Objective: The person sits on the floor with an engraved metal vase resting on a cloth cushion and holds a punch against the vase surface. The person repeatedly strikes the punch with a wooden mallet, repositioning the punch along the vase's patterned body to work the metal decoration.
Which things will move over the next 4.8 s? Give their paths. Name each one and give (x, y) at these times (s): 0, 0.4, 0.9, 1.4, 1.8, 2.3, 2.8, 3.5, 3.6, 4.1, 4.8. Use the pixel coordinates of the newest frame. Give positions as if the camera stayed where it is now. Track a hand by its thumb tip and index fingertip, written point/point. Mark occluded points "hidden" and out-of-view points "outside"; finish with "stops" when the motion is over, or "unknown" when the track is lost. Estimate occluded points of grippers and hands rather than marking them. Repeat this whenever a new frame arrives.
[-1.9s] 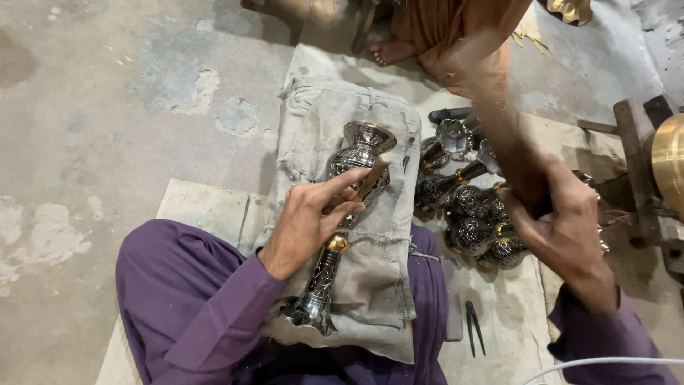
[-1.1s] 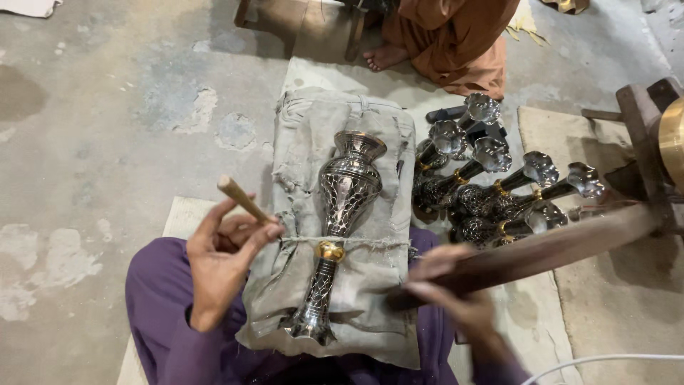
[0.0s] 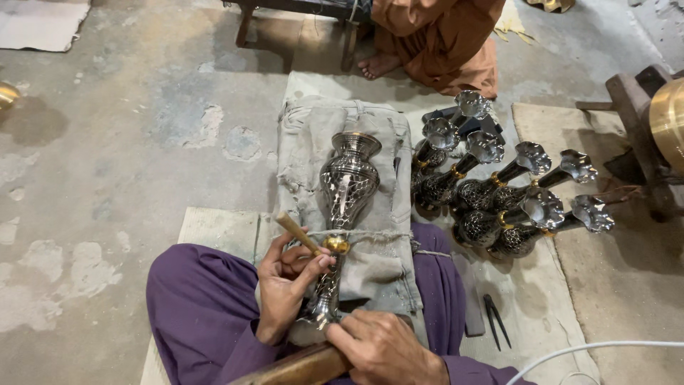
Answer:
slim metal punch: (303, 237) (299, 192) (366, 192) (371, 198) stops
flat wooden mallet: (299, 368) (466, 236) (440, 195) (438, 192) (445, 181) (463, 174) (455, 179) (516, 155) (427, 188) (484, 175) (468, 185)
left hand: (320, 260)/(307, 228) (306, 218)/(298, 179) (353, 212)/(366, 177) (355, 216)/(377, 187) stops
right hand: (354, 358)/(339, 335) (393, 292)/(402, 287) (425, 271)/(434, 244) (439, 226)/(455, 213) (455, 210)/(461, 189) (453, 208)/(462, 187) (454, 208)/(461, 186) (460, 207)/(470, 188) (461, 213)/(462, 192) (462, 212)/(466, 193) (471, 209)/(476, 189)

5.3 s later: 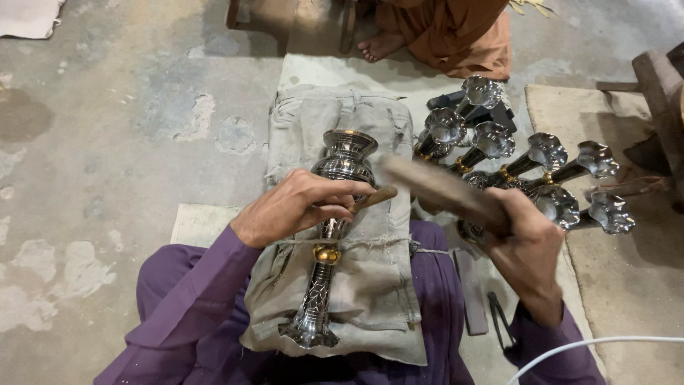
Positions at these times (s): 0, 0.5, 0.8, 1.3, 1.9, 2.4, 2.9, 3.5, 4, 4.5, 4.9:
slim metal punch: (370, 201) (368, 201) (366, 201) (361, 201) (350, 191) (347, 189) (345, 186) (348, 187) (350, 189) (353, 192) (357, 192)
flat wooden mallet: (451, 194) (446, 200) (450, 200) (439, 205) (428, 188) (410, 152) (395, 159) (395, 152) (396, 162) (400, 164) (430, 117)
left hand: (350, 218)/(376, 187) (350, 218)/(374, 187) (348, 218)/(372, 187) (345, 219)/(366, 189) (344, 215)/(346, 176) (340, 210)/(345, 175) (338, 210)/(341, 174) (338, 213)/(343, 178) (341, 215)/(346, 178) stops
right hand: (483, 213)/(484, 196) (475, 226)/(484, 204) (488, 219)/(492, 200) (481, 240)/(481, 212) (413, 271)/(417, 238) (468, 192)/(460, 143) (465, 185)/(441, 143) (466, 184)/(446, 136) (465, 191)/(447, 147) (466, 196)/(449, 152) (462, 194)/(453, 150)

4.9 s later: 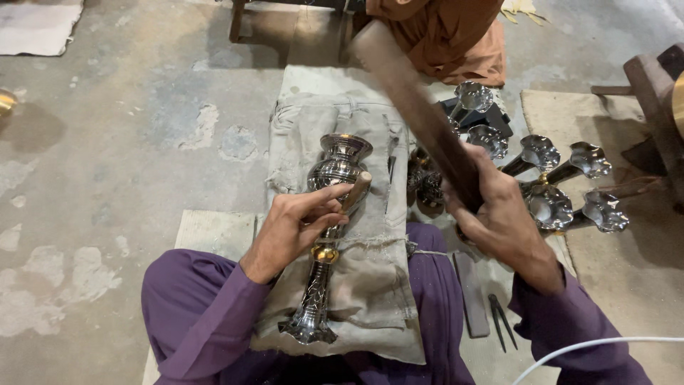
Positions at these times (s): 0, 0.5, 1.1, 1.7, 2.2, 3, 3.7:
slim metal punch: (355, 195) (355, 197) (280, 173) (352, 133) (363, 140) stops
flat wooden mallet: (424, 121) (422, 131) (424, 181) (446, 200) (481, 120) (416, 84) (418, 114)
left hand: (338, 221)/(348, 184) (340, 220)/(351, 185) (293, 190)/(285, 162) (350, 165)/(351, 123) (360, 170)/(365, 130) stops
right hand: (458, 196)/(447, 153) (448, 196)/(442, 166) (436, 239)/(432, 208) (420, 264)/(426, 244) (470, 204)/(491, 154) (476, 142)/(470, 86) (482, 147)/(473, 100)

